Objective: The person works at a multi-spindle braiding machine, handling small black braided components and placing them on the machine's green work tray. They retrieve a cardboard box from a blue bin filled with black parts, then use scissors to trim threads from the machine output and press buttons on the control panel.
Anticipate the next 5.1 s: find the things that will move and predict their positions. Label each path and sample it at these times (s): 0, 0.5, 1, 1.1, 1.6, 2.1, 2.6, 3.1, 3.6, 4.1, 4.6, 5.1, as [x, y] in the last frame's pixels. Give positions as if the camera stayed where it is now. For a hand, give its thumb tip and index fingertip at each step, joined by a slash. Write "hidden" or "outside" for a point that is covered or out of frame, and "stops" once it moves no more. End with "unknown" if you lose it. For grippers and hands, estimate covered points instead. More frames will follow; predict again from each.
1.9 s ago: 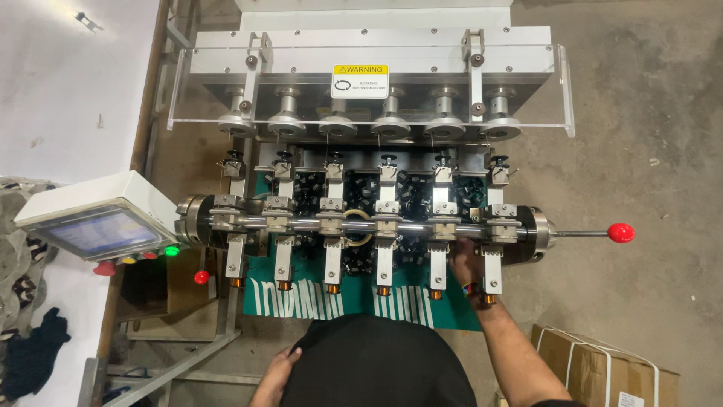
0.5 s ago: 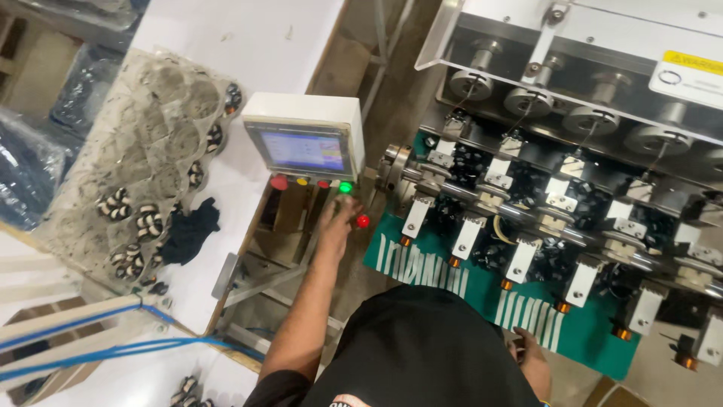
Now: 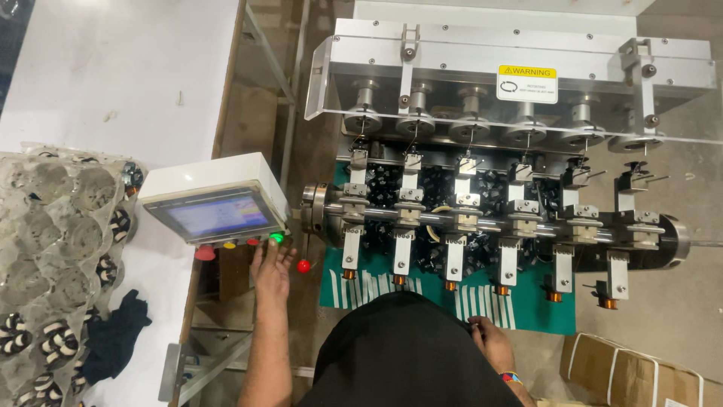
black-handled scissors: hidden hidden hidden hidden hidden hidden hidden hidden [694, 359] [646, 218] outside outside
left hand: [272, 236]/[270, 227] [270, 240]/[270, 230] [268, 242]/[269, 232] [268, 241]/[269, 232] [267, 243]/[266, 233] [265, 243]/[267, 234] [307, 295]/[311, 297] [392, 351]/[397, 360] [533, 256]/[526, 256] [590, 198]/[571, 200] [628, 191]/[625, 186] [634, 198]/[625, 198]
right hand: [472, 319]/[469, 315] [471, 323]/[470, 317] [472, 325]/[471, 320] [472, 326]/[471, 321] [472, 326]/[471, 320] [472, 326]/[470, 321] [512, 296]/[516, 285] [517, 238]/[522, 231] [720, 372]/[684, 336] [663, 234]/[643, 201] outside outside

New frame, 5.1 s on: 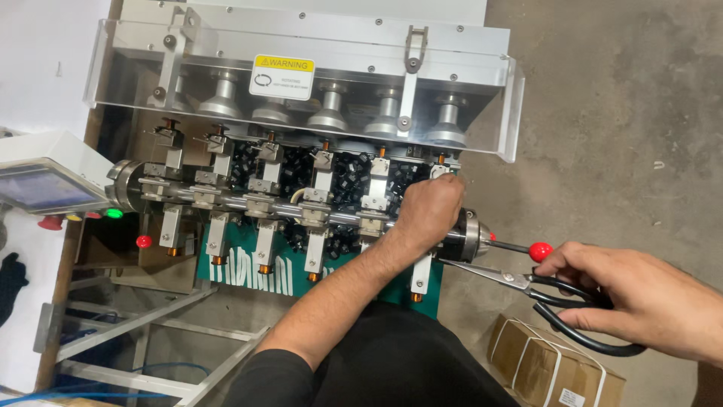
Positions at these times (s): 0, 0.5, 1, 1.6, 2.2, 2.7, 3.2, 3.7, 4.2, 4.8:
black-handled scissors: [535, 287] [415, 227] [422, 214] [460, 277] [442, 322] [466, 349] [476, 339] [477, 342] [473, 336] [351, 208]
left hand: [463, 193]/[457, 193] [376, 185]/[366, 186] [374, 183]/[361, 183] [389, 189]/[384, 184] [451, 196]/[447, 168] [435, 182]/[433, 176] [427, 175]/[424, 174] [451, 187]/[443, 190] [459, 184]/[447, 190] [327, 171]/[319, 171]
right hand: [546, 313]/[541, 268] [414, 240]/[416, 203] [421, 235]/[432, 197] [470, 299]/[466, 262] [466, 345]/[452, 305] [485, 369]/[470, 333] [497, 361]/[481, 327] [499, 364]/[485, 330] [491, 358]/[478, 318] [360, 223]/[364, 187]

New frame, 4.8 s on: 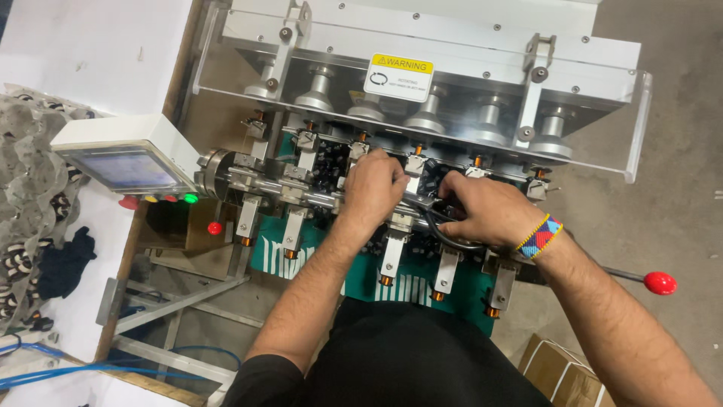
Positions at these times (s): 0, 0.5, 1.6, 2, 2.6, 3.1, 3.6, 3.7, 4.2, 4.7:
black-handled scissors: [435, 215] [472, 280] [402, 236] [385, 230] [327, 203] [337, 244] [282, 172] [283, 175] [396, 337] hidden
left hand: [409, 175]/[399, 174] [427, 189]/[425, 185] [366, 171]/[363, 170] [356, 171]/[353, 169] [304, 140]/[299, 139] [338, 167]/[336, 167] [266, 148]/[258, 148] [263, 143]/[258, 144] [270, 153]/[268, 153] [296, 155]/[290, 152]
right hand: [445, 231]/[449, 195] [483, 306]/[479, 263] [411, 259]/[412, 221] [395, 255]/[399, 215] [339, 221]/[344, 190] [351, 268]/[355, 231] [289, 195]/[303, 164] [290, 197]/[300, 168] [407, 349]/[406, 332] [462, 252]/[485, 244]

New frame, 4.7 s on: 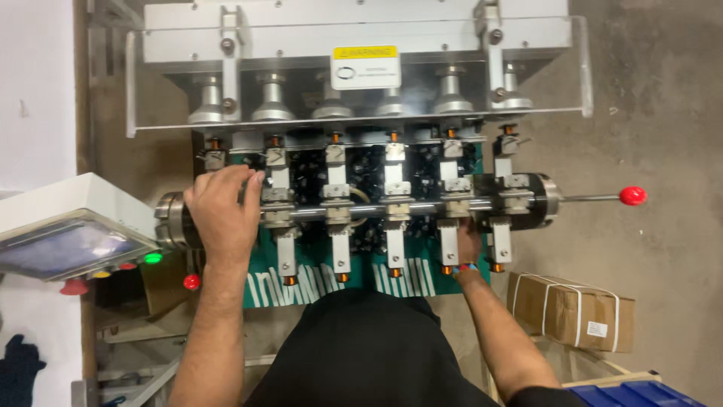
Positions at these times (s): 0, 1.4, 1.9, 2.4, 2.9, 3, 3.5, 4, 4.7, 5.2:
copper coil on black bobbin: [497, 268] [470, 304] [369, 320] [382, 335] [407, 291] [397, 296] [388, 329] [400, 310] [371, 344] [368, 329]
white tape strip: hidden [429, 280] [429, 280] [429, 280] [429, 280] [429, 280] [429, 280] [405, 332] [365, 348] [370, 338]
left hand: [265, 176]/[256, 176] [445, 309]/[444, 291] [375, 319]/[375, 294] [381, 331]/[384, 308] [400, 293]/[399, 274] [390, 298]/[386, 279] [381, 333]/[375, 314] [398, 319]/[395, 288] [360, 334]/[374, 326] [367, 342]/[376, 298]
right hand: [442, 223]/[459, 210] [469, 281]/[461, 301] [398, 326]/[386, 339] [395, 334]/[394, 331] [421, 304]/[419, 295] [433, 280]/[434, 263] [419, 257]/[422, 248] [407, 318]/[406, 307] [385, 343]/[383, 338] [383, 321]/[382, 315]

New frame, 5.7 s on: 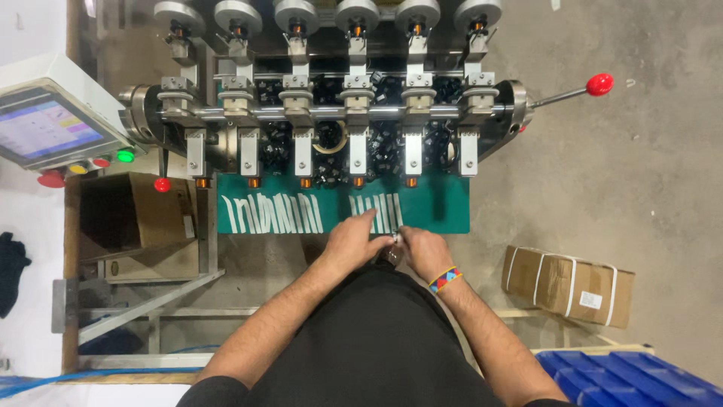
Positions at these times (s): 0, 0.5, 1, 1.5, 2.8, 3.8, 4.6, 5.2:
copper coil on black bobbin: [396, 239] [434, 200] stops
copper coil on black bobbin: [411, 181] [411, 181] [409, 183] [409, 181] [341, 244] [343, 259] [351, 227] [357, 225]
white tape strip: [398, 239] [433, 201] hidden hidden [432, 198] stops
white tape strip: [398, 209] [398, 209] [398, 209] [398, 209] [398, 209] [398, 209] [398, 209] [368, 254]
left hand: [395, 231]/[380, 205] [389, 176]/[388, 172] [386, 212]/[375, 209] [476, 37]/[462, 35] [340, 254]/[354, 233] [342, 265]/[353, 248] [353, 239]/[347, 220] [359, 240]/[362, 207]
right hand: [401, 241]/[400, 231] [429, 214]/[430, 199] [409, 178]/[391, 185] [402, 176]/[387, 191] [366, 227]/[364, 254] [358, 261]/[358, 264] [394, 202]/[395, 190] [368, 228]/[369, 210]

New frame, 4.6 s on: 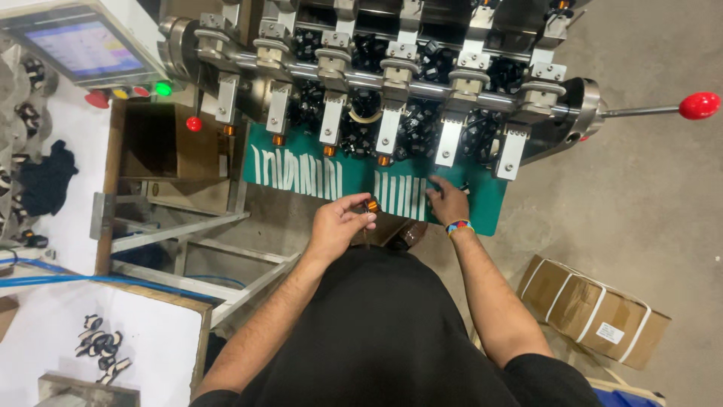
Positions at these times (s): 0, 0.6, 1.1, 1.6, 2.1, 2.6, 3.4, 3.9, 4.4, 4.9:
copper coil on black bobbin: [371, 205] [379, 205] [343, 203] [363, 221] [397, 215] [432, 230] [470, 197] stops
copper coil on black bobbin: [384, 161] [384, 161] [384, 161] [384, 161] [384, 161] [384, 161] [384, 161] [380, 166] [329, 197] [370, 207]
white tape strip: [423, 199] [382, 235] [357, 218] [356, 220] [401, 220] [433, 232] [471, 198] stops
left hand: [371, 216]/[369, 195] [374, 220]/[384, 188] [343, 213]/[353, 197] [345, 221]/[359, 206] [399, 227]/[405, 210] [431, 222]/[427, 223] [356, 165]/[354, 165] [365, 195]/[364, 188] [346, 212]/[362, 194] [378, 212]/[395, 200]
right hand: [424, 186]/[428, 174] [387, 210]/[392, 192] [360, 240]/[360, 239] [372, 216]/[376, 207] [408, 213]/[411, 210] [434, 240]/[436, 220] [438, 212]/[444, 201] [401, 171]/[387, 182] [379, 208]/[357, 232] [404, 222]/[398, 224]

